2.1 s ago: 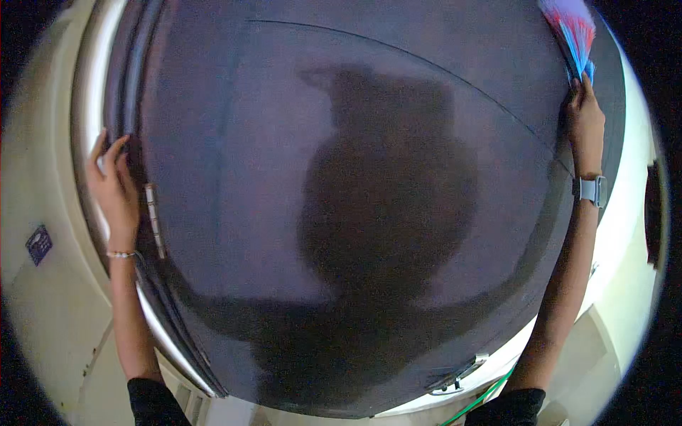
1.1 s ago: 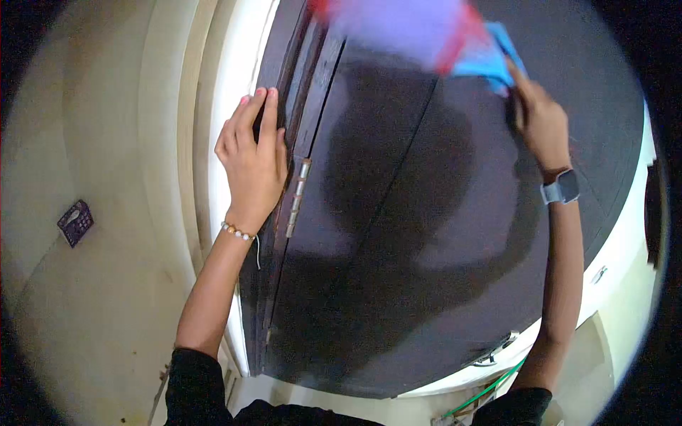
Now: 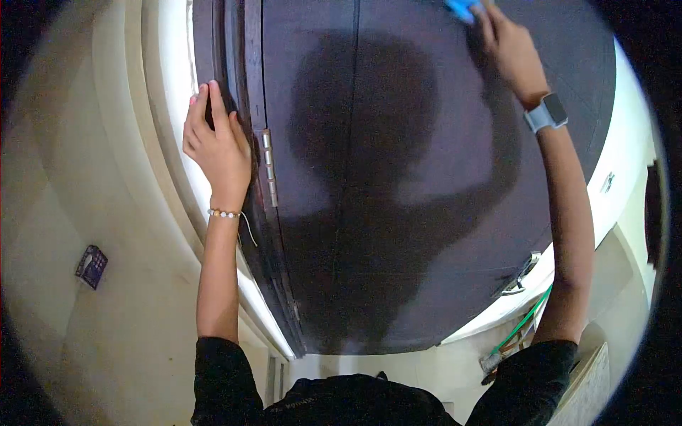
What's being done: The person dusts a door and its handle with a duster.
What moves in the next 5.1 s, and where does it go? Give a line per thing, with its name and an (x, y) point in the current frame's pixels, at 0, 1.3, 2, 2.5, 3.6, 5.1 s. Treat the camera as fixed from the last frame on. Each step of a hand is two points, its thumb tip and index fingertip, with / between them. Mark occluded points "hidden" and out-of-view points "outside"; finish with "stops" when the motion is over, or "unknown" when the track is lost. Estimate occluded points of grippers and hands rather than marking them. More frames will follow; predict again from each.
purple, red and blue feather duster: (461, 10) hidden (514, 36) (575, 61) (592, 116) (593, 151)
left hand: (232, 113)/(216, 83) (241, 106)/(234, 77) (242, 107)/(235, 75) (244, 105)/(240, 72) (233, 108)/(226, 79) (233, 108)/(219, 79)
right hand: (481, 16)/(480, 2) (559, 27)/(556, 28) (562, 77)/(560, 58) (591, 99)/(593, 85) (603, 162)/(607, 154) (566, 175)/(567, 172)

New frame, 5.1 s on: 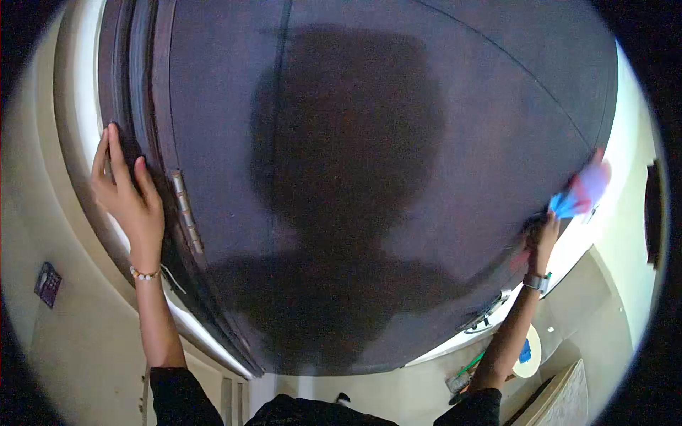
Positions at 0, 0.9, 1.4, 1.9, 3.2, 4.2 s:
purple, red and blue feather duster: (582, 190) (431, 31) (218, 154) (268, 176) (282, 235) (172, 256)
left hand: (135, 155)/(114, 123) (136, 161)/(110, 130) (136, 163)/(112, 132) (137, 163)/(112, 133) (142, 178)/(120, 145) (260, 312)/(270, 305)
right hand: (549, 216)/(549, 210) (425, 136)/(433, 133) (324, 213)/(325, 181) (357, 249)/(361, 229) (388, 265)/(396, 250) (288, 331)/(305, 288)

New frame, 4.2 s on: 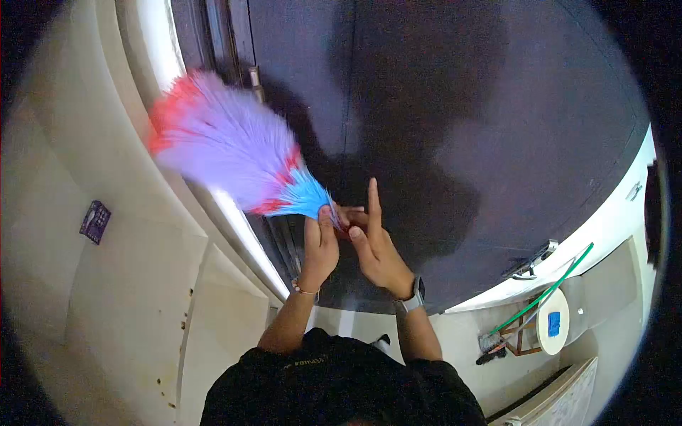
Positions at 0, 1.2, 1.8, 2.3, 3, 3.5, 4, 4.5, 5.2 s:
purple, red and blue feather duster: (240, 154) (422, 56) (552, 24) (613, 122) (629, 153) (628, 149) (598, 100) (577, 86) (564, 112)
left hand: (328, 210)/(337, 205) (404, 141)/(392, 128) (547, 88)/(523, 78) (590, 134)/(606, 114) (597, 155)/(608, 140) (597, 145)/(612, 136) (574, 118)/(584, 105) (549, 128)/(560, 108) (515, 156)/(534, 135)
right hand: (357, 226)/(376, 183) (541, 204)/(551, 193) (548, 209)/(554, 198) (598, 210)/(600, 210) (596, 217)/(585, 216) stops

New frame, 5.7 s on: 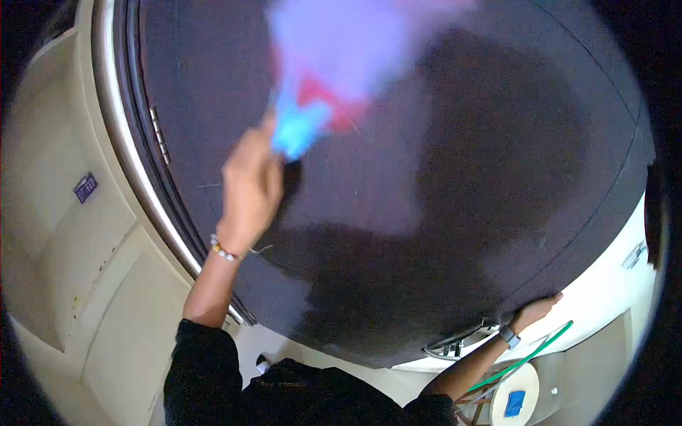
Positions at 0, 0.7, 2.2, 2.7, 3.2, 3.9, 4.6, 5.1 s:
purple, red and blue feather duster: (336, 59) (435, 174) (243, 164) (202, 187) (239, 185) (239, 213) (254, 238) (264, 249)
left hand: (270, 151)/(282, 111) (306, 210)/(329, 178) (240, 237)/(230, 217) (225, 238)/(215, 227) (243, 255)/(245, 251) (181, 225)/(180, 211) (174, 219)/(178, 212) (174, 224)/(177, 215)
right hand: (559, 296)/(554, 290) (551, 299)/(557, 292) (558, 294)/(551, 290) (540, 305)/(545, 306) (246, 276)/(250, 256) (246, 274)/(255, 258) (263, 290)/(269, 273) (268, 285)/(281, 284)

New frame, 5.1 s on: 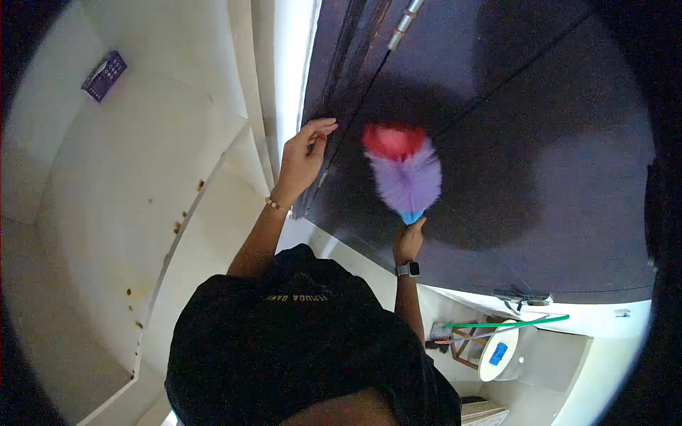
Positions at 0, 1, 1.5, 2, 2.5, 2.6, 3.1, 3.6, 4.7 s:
purple, red and blue feather duster: (405, 174) (461, 180) (403, 175) (506, 179) (547, 227) (475, 180) (490, 215) (563, 308) (546, 312)
left hand: (323, 135)/(332, 121) (338, 148)/(347, 130) (348, 150)/(353, 131) (375, 151)/(372, 134) (446, 180)/(443, 159) (452, 188)/(449, 169) (470, 215)/(470, 200) (456, 226)/(455, 213) (397, 395)/(398, 389)
right hand: (410, 219)/(417, 217) (418, 226)/(442, 216) (418, 234)/(434, 219) (454, 237)/(464, 222) (476, 251)/(481, 238) (477, 253)/(479, 248) (487, 277)/(496, 269) (519, 298)/(518, 297) (520, 306)/(528, 307)

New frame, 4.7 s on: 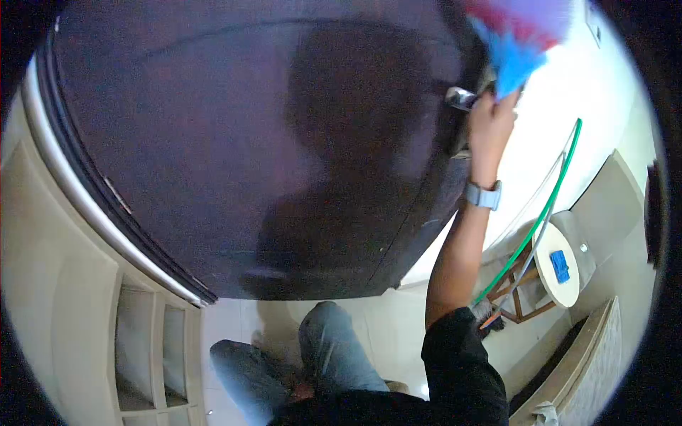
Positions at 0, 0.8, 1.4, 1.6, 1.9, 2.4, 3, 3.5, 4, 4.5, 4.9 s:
purple, red and blue feather duster: (519, 27) (548, 8) outside outside (525, 9) (481, 53) (483, 48) (540, 99) (406, 70) (433, 118) (470, 151)
silver door lever handle: (461, 99) (461, 99) (498, 116) (497, 115) stops
left hand: (478, 425)/(473, 419) (368, 281)/(373, 263) (497, 119)/(483, 114) (497, 120)/(484, 113) (405, 171)/(411, 141) (315, 364)/(315, 357) (318, 369)/(320, 365) (305, 367)/(317, 368) (316, 372)/(319, 369) (315, 374)/(317, 364) (316, 373)/(321, 369)
right hand: (490, 93)/(502, 79) (520, 56)/(526, 57) (535, 57)/(540, 61) (534, 57)/(539, 58) (536, 95)/(539, 87) (537, 119)/(541, 114) (527, 125)/(526, 122) (496, 155)/(477, 164) (436, 163)/(435, 159) (446, 193)/(443, 191) (450, 210)/(439, 216)

